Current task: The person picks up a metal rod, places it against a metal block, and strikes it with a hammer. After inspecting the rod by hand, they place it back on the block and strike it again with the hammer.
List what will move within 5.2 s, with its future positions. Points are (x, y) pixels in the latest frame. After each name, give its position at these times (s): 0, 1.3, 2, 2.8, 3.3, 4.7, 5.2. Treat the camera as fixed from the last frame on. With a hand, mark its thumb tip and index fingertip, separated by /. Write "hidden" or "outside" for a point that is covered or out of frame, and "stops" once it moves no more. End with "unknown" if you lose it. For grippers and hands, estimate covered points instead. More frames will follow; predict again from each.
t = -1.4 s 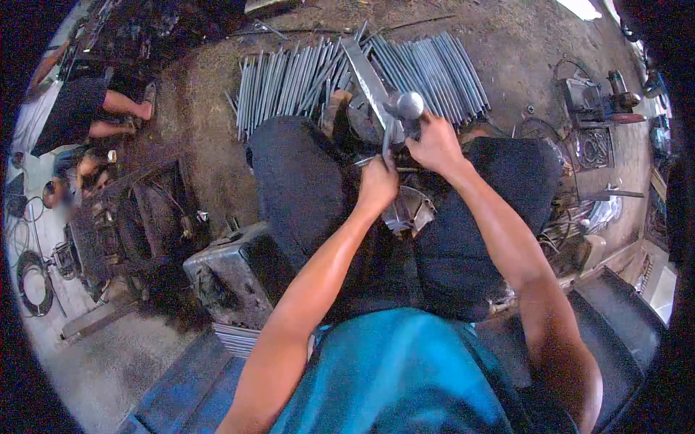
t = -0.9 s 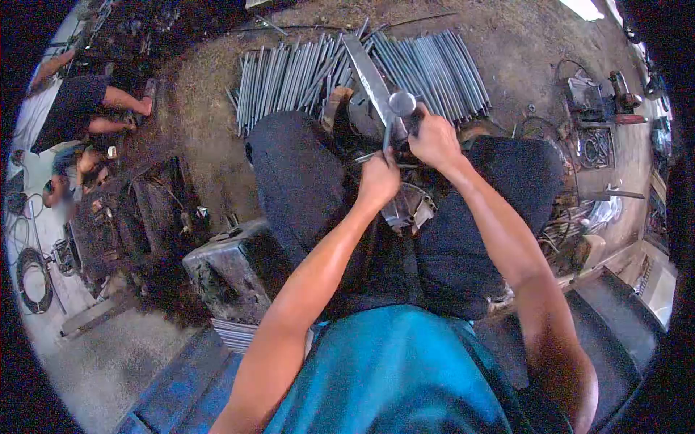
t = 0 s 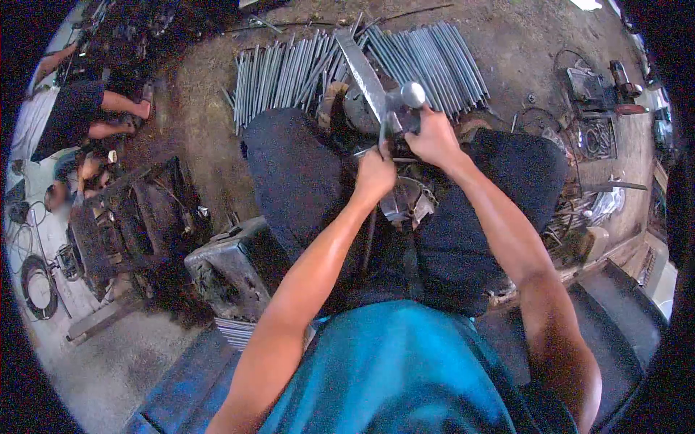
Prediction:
ball-peen hammer: (407, 104) (406, 101) (405, 108) (406, 110) (399, 102) (417, 89) (413, 90)

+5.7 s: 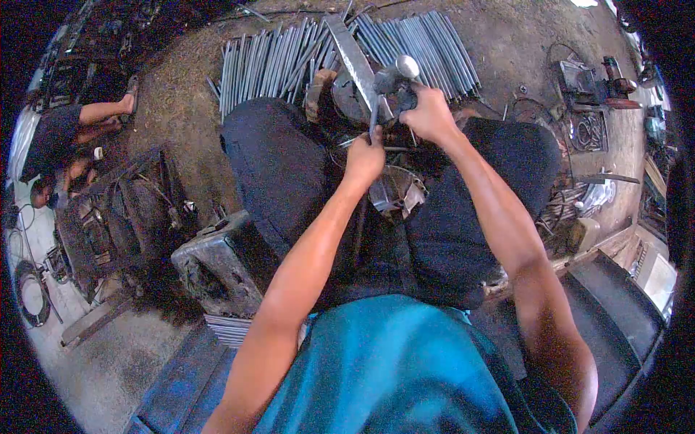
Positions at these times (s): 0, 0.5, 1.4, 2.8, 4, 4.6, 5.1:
ball-peen hammer: (402, 82) (404, 66) (403, 72) (404, 85) stops
metal rod: (374, 126) (373, 130) (372, 127) (370, 129) (359, 198) (365, 175) (365, 177)
left hand: (379, 127)/(375, 142) (378, 139)/(367, 148) (377, 145)/(365, 148) (374, 132)/(368, 146) (372, 111)/(366, 107) (377, 95)/(372, 88) (378, 97)/(373, 89)
right hand: (407, 113)/(409, 95) (409, 98)/(412, 80) (415, 101)/(416, 87) (408, 115)/(411, 99) (377, 108)/(405, 96) (384, 108)/(406, 92) (387, 106)/(403, 99)

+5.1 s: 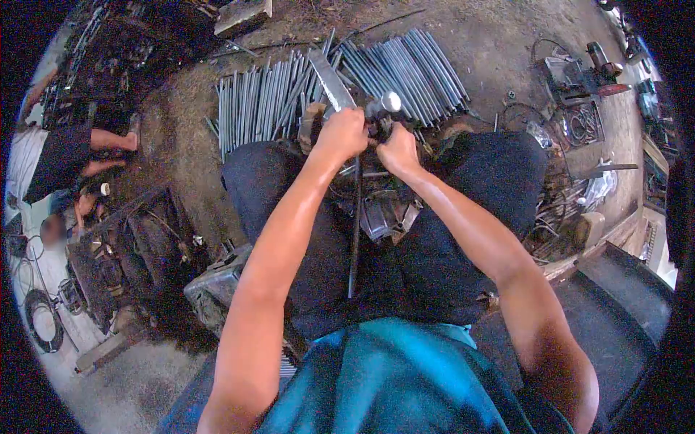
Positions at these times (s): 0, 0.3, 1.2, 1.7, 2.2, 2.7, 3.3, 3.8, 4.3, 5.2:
ball-peen hammer: (383, 113) (387, 114) (383, 117) (384, 116) (385, 110) (366, 122) (384, 120) (381, 123) (383, 123) (399, 96)
metal rod: (357, 208) (356, 211) (357, 212) (357, 212) (360, 157) (359, 158) (360, 158) (361, 158) (359, 160) (360, 164)
left hand: (361, 131)/(357, 123) (368, 130)/(367, 127) (333, 119)/(329, 112) (326, 121)/(326, 127) (366, 167)/(357, 169) (372, 181)/(356, 171) (367, 182)/(356, 177) (370, 179)/(360, 174) (367, 180)/(364, 176) (371, 181)/(369, 183)
right hand: (371, 138)/(387, 129) (374, 146)/(387, 120) (362, 140)/(384, 129) (361, 139)/(387, 131) (370, 137)/(389, 125) (370, 153)/(374, 132) (390, 146)/(399, 129) (388, 146)/(400, 130) (383, 142)/(390, 126) (377, 122)/(388, 102)

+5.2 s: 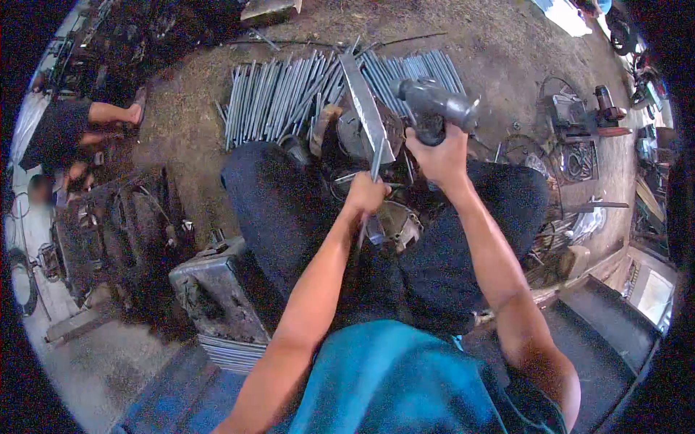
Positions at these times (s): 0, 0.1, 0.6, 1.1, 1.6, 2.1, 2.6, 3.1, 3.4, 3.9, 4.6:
ball-peen hammer: (432, 112) (415, 129) (425, 131) (403, 133) (476, 29) (416, 140) (459, 70) (440, 62) (505, 54) (409, 128) (421, 118)
left hand: (384, 189)/(380, 190) (380, 185)/(378, 187) (385, 189)/(376, 189) (382, 176)/(372, 182) (385, 175)/(376, 183) (382, 189)/(374, 186) (382, 180)/(374, 192) (381, 184)/(374, 192) (380, 196)/(374, 194) (381, 184)/(371, 185) (383, 184)/(373, 191)
right hand: (408, 132)/(421, 115) (399, 147)/(409, 128) (406, 143)/(415, 122) (400, 157)/(408, 140) (441, 57)/(458, 48) (422, 166)/(422, 153) (425, 95)/(439, 78) (433, 97)/(444, 75) (438, 70)/(454, 59) (412, 155)/(416, 135) (425, 145)/(430, 129)

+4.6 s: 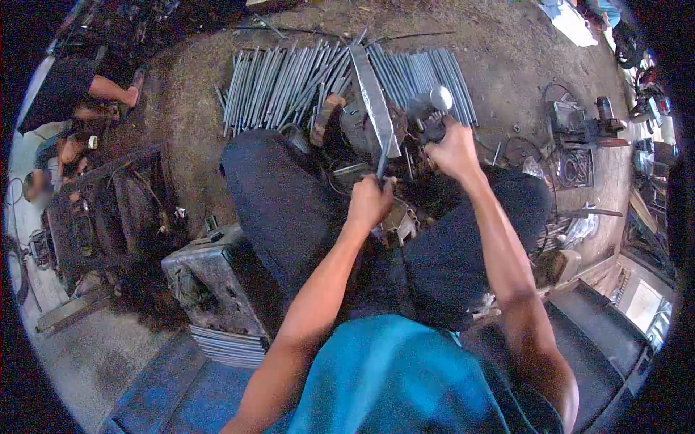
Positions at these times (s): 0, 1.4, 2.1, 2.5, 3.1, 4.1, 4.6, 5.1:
ball-peen hammer: (432, 115) (514, 92) (575, 45) (427, 138) (592, 48) (565, 85) (452, 92) (428, 130)
right hand: (435, 142)/(440, 126) (440, 111)/(458, 92) (514, 57)/(514, 54) (427, 171)/(431, 163) (525, 38)/(536, 25) (489, 97)/(493, 83) (461, 130)/(467, 115) (438, 150)/(444, 140)

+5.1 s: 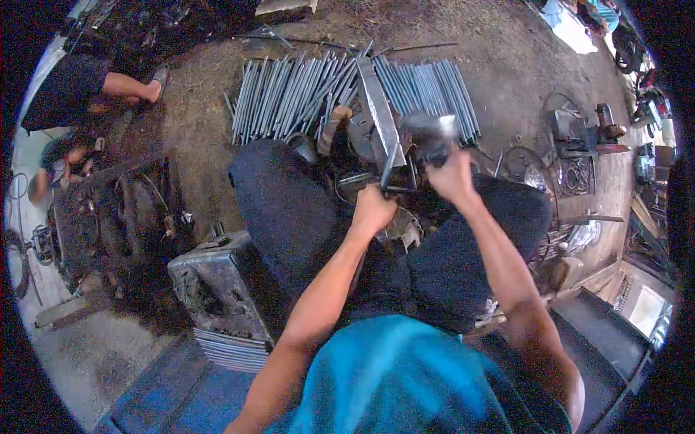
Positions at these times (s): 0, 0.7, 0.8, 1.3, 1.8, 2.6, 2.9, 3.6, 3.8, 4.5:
ball-peen hammer: (432, 139) (588, 42) (562, 82) (476, 76) (419, 146) (443, 131) (462, 116) (433, 142) (462, 103) (457, 135)
right hand: (441, 158)/(447, 149) (540, 21)/(538, 12) (472, 106)/(478, 84) (472, 122)/(481, 114) (422, 173)/(426, 162) (435, 168)/(440, 157) (452, 154)/(454, 155) (432, 184)/(435, 176) (461, 147)/(471, 131) (453, 171)/(456, 169)

